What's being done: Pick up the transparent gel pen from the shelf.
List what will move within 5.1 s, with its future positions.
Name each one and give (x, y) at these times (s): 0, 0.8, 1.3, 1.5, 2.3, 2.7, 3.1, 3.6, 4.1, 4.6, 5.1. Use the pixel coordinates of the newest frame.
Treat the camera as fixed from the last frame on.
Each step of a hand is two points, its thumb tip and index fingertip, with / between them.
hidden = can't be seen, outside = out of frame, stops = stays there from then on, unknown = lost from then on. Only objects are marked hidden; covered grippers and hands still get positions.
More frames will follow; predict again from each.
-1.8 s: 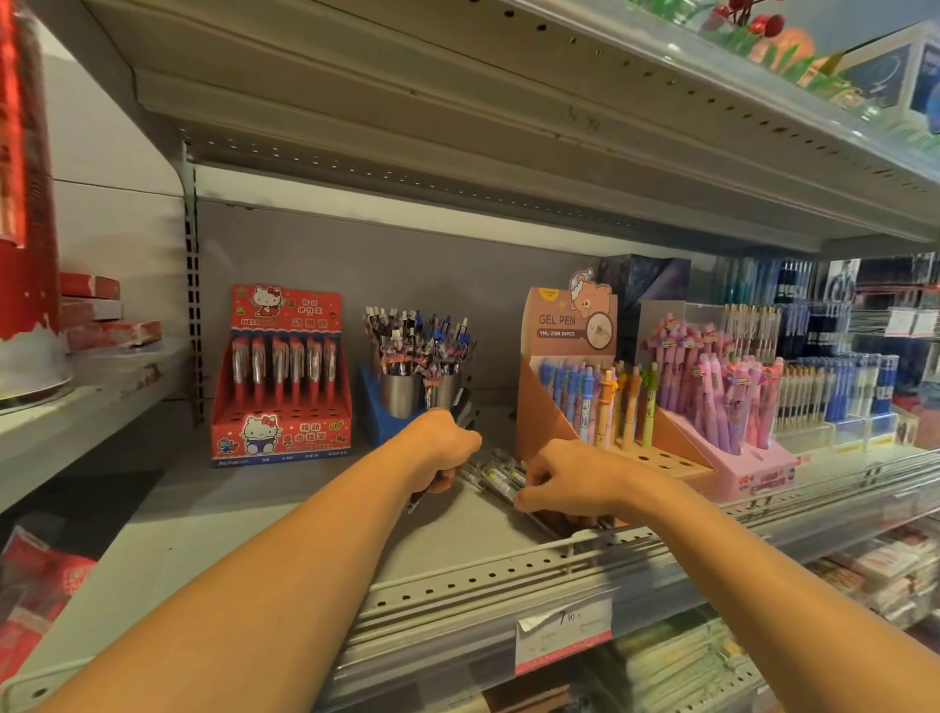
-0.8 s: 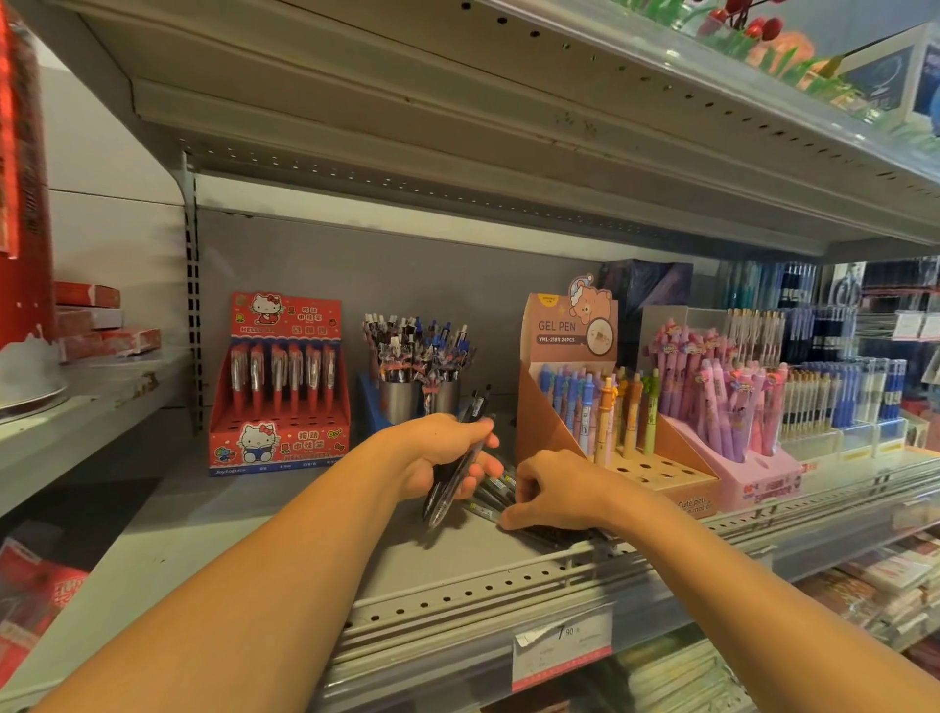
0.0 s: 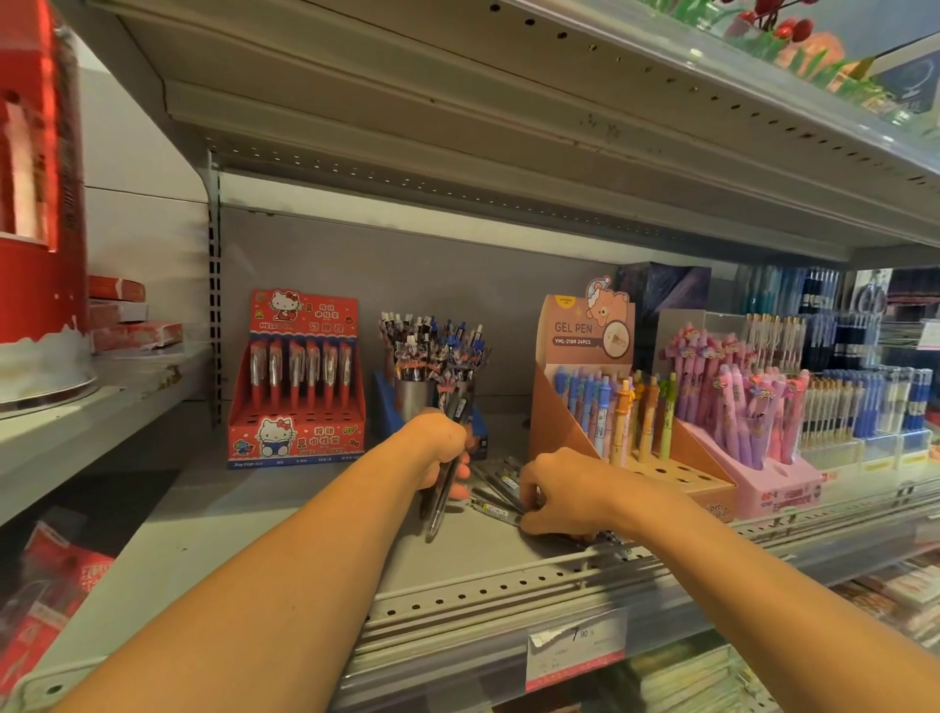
bunch of black and clear gel pens: (446, 465) (431, 461) (430, 479) (430, 476) (434, 440) (435, 404) (444, 408) (439, 391) (171, 362) hidden hidden
transparent gel pen: hidden hidden hidden hidden (517, 404) (493, 386) (485, 406) (471, 409) (300, 289) hidden hidden
left hand: (463, 433)/(475, 451) (453, 441)/(448, 451) (445, 453)/(445, 456) (445, 449)/(449, 456) (470, 399)/(448, 408) (452, 337)/(453, 373) (470, 352)/(461, 377) (454, 334)/(451, 356) (192, 247)/(225, 303) unknown
right hand: (525, 515)/(532, 514) (481, 485)/(505, 481) (481, 498)/(500, 488) (478, 495)/(484, 492) (508, 409)/(509, 418) (479, 384)/(472, 398) (470, 398)/(458, 429) (462, 385)/(454, 429) (295, 287)/(291, 334) unknown

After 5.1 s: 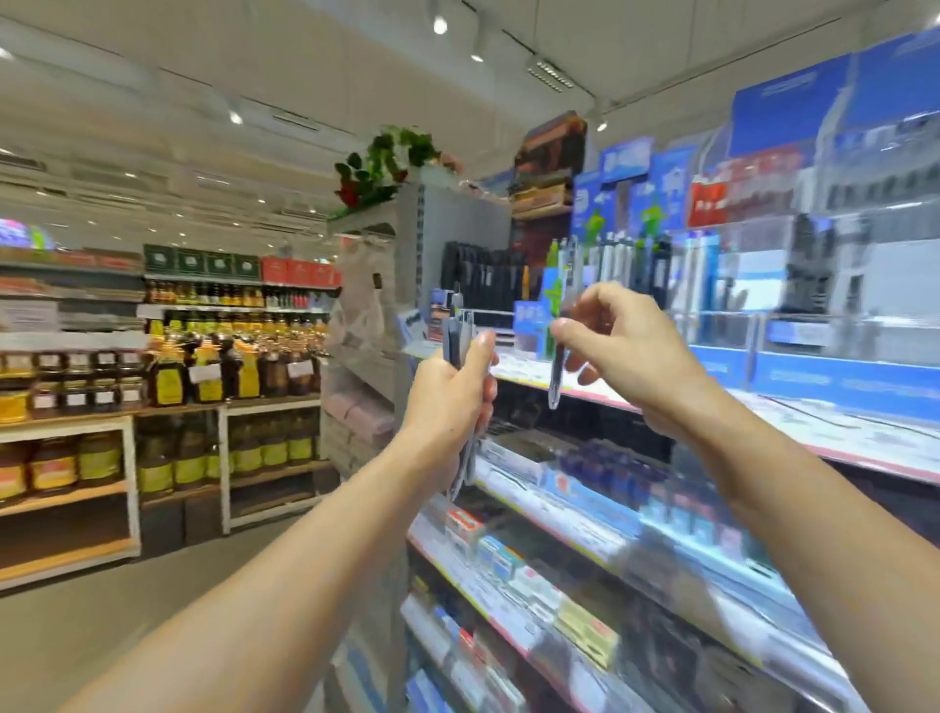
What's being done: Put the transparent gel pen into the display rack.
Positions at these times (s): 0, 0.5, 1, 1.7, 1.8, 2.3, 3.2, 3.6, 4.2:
bunch of black and clear gel pens: (461, 394) (411, 301) (434, 263) (454, 263) (458, 261) (466, 263) stops
transparent gel pen: (561, 323) (469, 281) (478, 261) (493, 278) (497, 287) (505, 293) (503, 298) stops
left hand: (491, 331)/(492, 369) (432, 259)/(426, 285) (444, 232)/(444, 254) (457, 229)/(466, 246) (461, 229)/(473, 245) (469, 233)/(483, 247) stops
right hand: (555, 323)/(565, 324) (462, 278)/(471, 280) (475, 254)/(480, 261) (492, 273)/(496, 273) (497, 280)/(501, 277) (505, 278)/(510, 286) (503, 283)/(509, 291) (501, 287)/(505, 295) (499, 290)/(507, 300)

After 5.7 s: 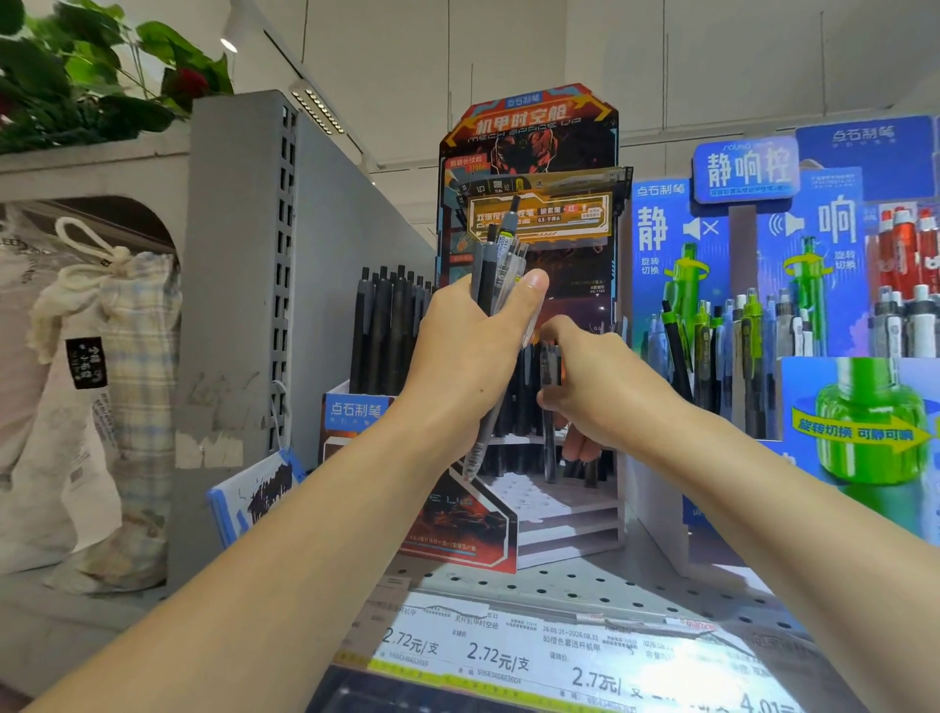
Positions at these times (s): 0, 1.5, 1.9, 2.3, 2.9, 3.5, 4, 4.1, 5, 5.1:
bunch of black and clear gel pens: (491, 341) (472, 331) (494, 343) (500, 340) (506, 346) (497, 371) (460, 359) (459, 366) (463, 374) (462, 374)
transparent gel pen: (549, 404) (561, 389) (564, 399) (565, 399) (571, 407) (569, 422) stops
transparent gel pen: hidden hidden hidden hidden hidden (517, 376) (548, 324) (554, 317) (525, 399) (526, 398)
left hand: (534, 260)/(530, 276) (498, 255)/(506, 287) (523, 262)/(501, 267) (530, 259)/(521, 280) (527, 272)/(545, 330) (527, 288)/(550, 316) (488, 288)/(504, 311) (488, 293)/(501, 313) (492, 295)/(516, 338) (491, 295)/(511, 330)
right hand: (548, 382)/(546, 354) (572, 331)/(550, 297) (572, 338)/(554, 316) (566, 338)/(551, 316) (572, 344)/(563, 339) (516, 341)/(516, 353) (562, 287)/(588, 239) (563, 281)/(588, 233) (522, 358)/(514, 312) (523, 357)/(515, 311)

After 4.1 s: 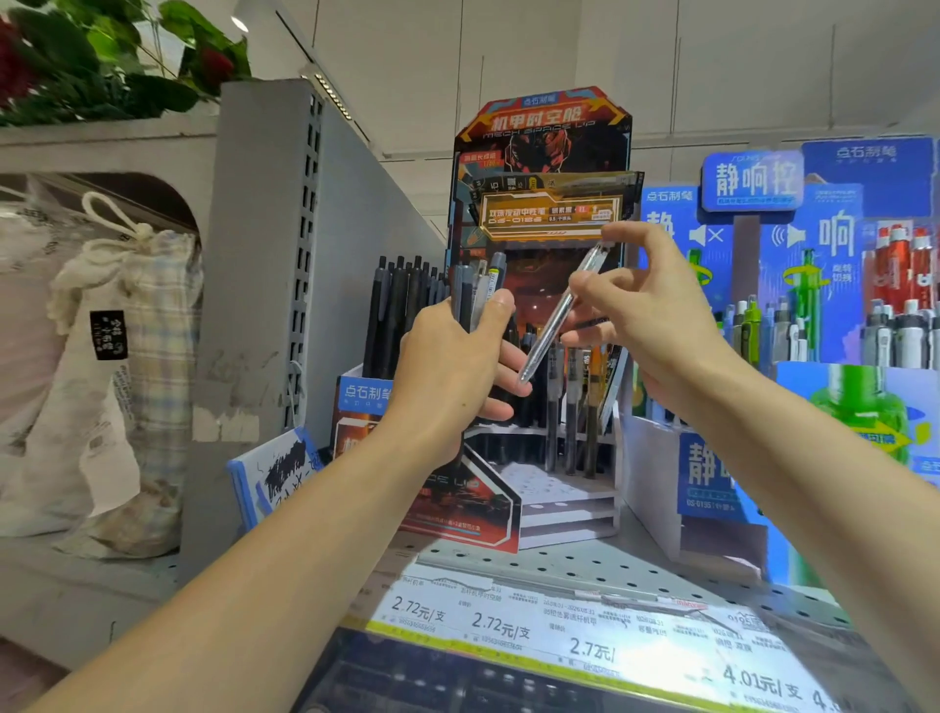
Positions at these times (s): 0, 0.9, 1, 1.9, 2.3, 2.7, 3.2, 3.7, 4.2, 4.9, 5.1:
bunch of black and clear gel pens: (470, 356) (473, 363) (472, 363) (472, 376) (470, 380) (455, 358) (429, 339) (352, 324) (372, 328) (385, 366) (401, 365)
transparent gel pen: (564, 313) (531, 391) (532, 390) (537, 403) stops
black gel pen: hidden hidden hidden hidden (492, 357) (578, 304) (537, 340) (433, 327) (425, 348) (424, 363) (424, 363)
black gel pen: hidden hidden hidden hidden hidden hidden hidden hidden hidden (379, 373) (398, 368)
left hand: (502, 287)/(513, 307) (506, 289)/(526, 331) (505, 289)/(521, 323) (509, 303)/(520, 311) (519, 308)/(539, 338) (492, 284)/(511, 316) (447, 242)/(455, 277) (365, 247)/(386, 281) (387, 249)/(414, 270) (390, 290)/(424, 306) (410, 288)/(433, 306)
right hand: (574, 279)/(600, 234) (529, 351)/(524, 307) (530, 350)/(525, 306) (540, 350)/(541, 334) (526, 288)/(512, 310) (602, 257)/(590, 272) (552, 287)/(561, 257) (449, 267)/(446, 230) (432, 305)/(435, 264) (425, 265)/(419, 261) (416, 280)/(412, 289)

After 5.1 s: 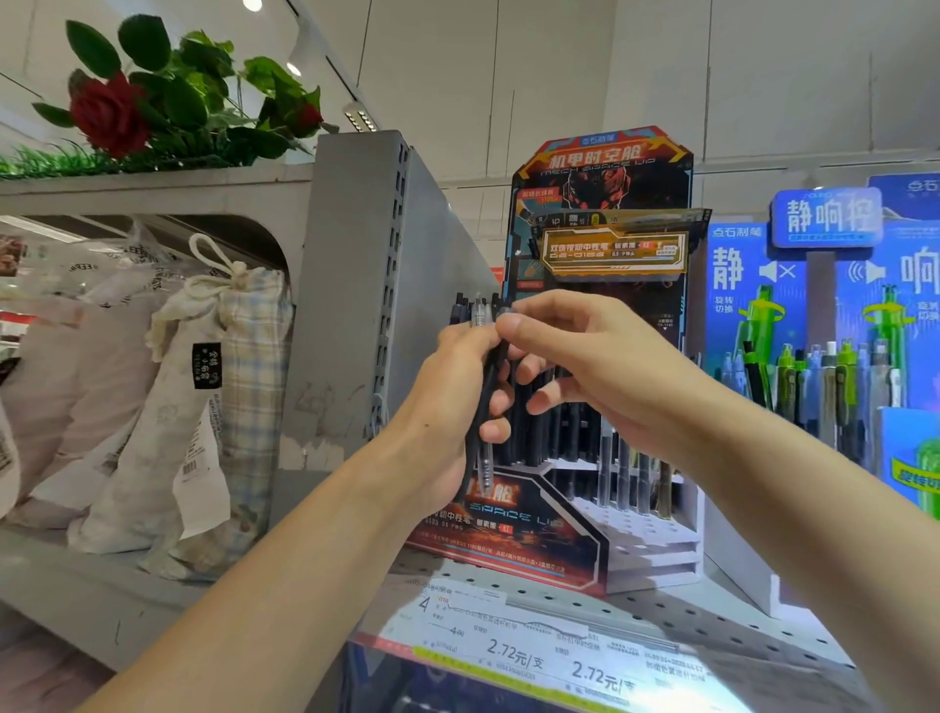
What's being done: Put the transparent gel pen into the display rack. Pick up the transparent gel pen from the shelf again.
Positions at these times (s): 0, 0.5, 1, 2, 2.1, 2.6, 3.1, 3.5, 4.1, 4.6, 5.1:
black gel pen: (483, 404) (564, 347) (544, 387) (532, 409) stops
transparent gel pen: hidden (465, 375) (476, 384) (537, 397) (571, 396) (651, 362) (608, 426) (611, 427) (606, 437) (606, 436) (624, 441)
left hand: (495, 326)/(512, 342) (477, 318)/(505, 325) (488, 323)/(513, 340) (556, 351)/(557, 336) (590, 360)/(586, 343) (672, 517)/(673, 533) (701, 642)/(695, 652) (705, 642)/(699, 652) (708, 637)/(698, 658) (706, 629)/(699, 644) (761, 574)/(768, 582)
right hand: (504, 319)/(496, 327) (595, 283)/(586, 289) (559, 324)/(550, 324) (572, 323)/(565, 344) (583, 332)/(584, 357) (668, 308)/(679, 325) (618, 379)/(632, 392) (620, 382)/(634, 395) (608, 400)/(624, 435) (609, 408)/(628, 444) (689, 389)/(695, 407)

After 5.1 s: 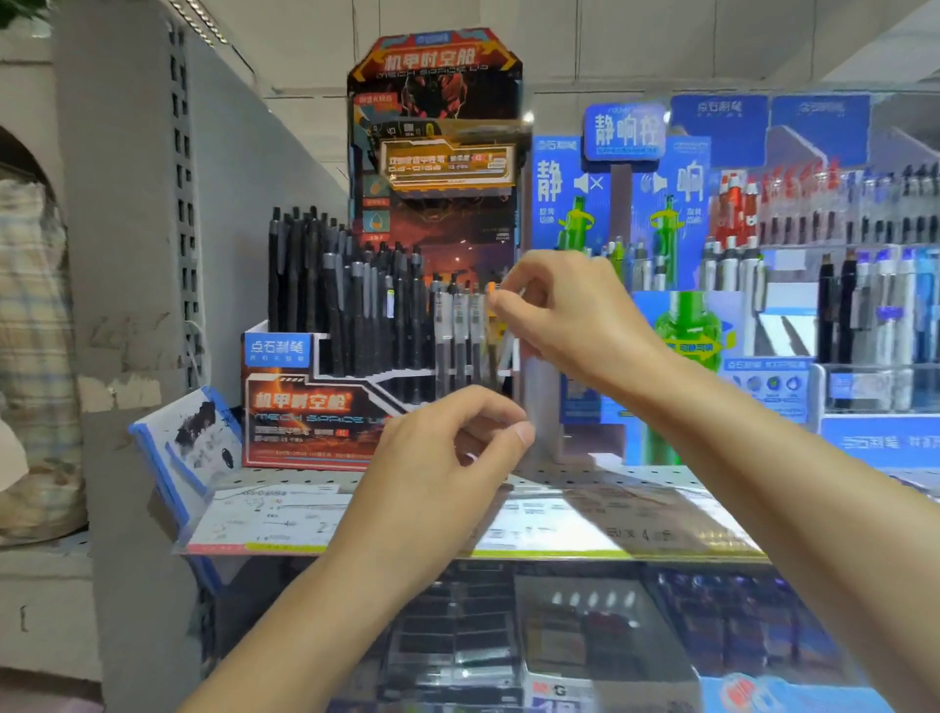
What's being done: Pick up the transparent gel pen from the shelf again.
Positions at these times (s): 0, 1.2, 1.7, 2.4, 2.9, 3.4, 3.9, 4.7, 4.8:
left hand: (525, 425)/(531, 431) outside outside outside outside outside outside outside outside
right hand: (491, 289)/(500, 305) outside outside outside outside outside outside outside outside

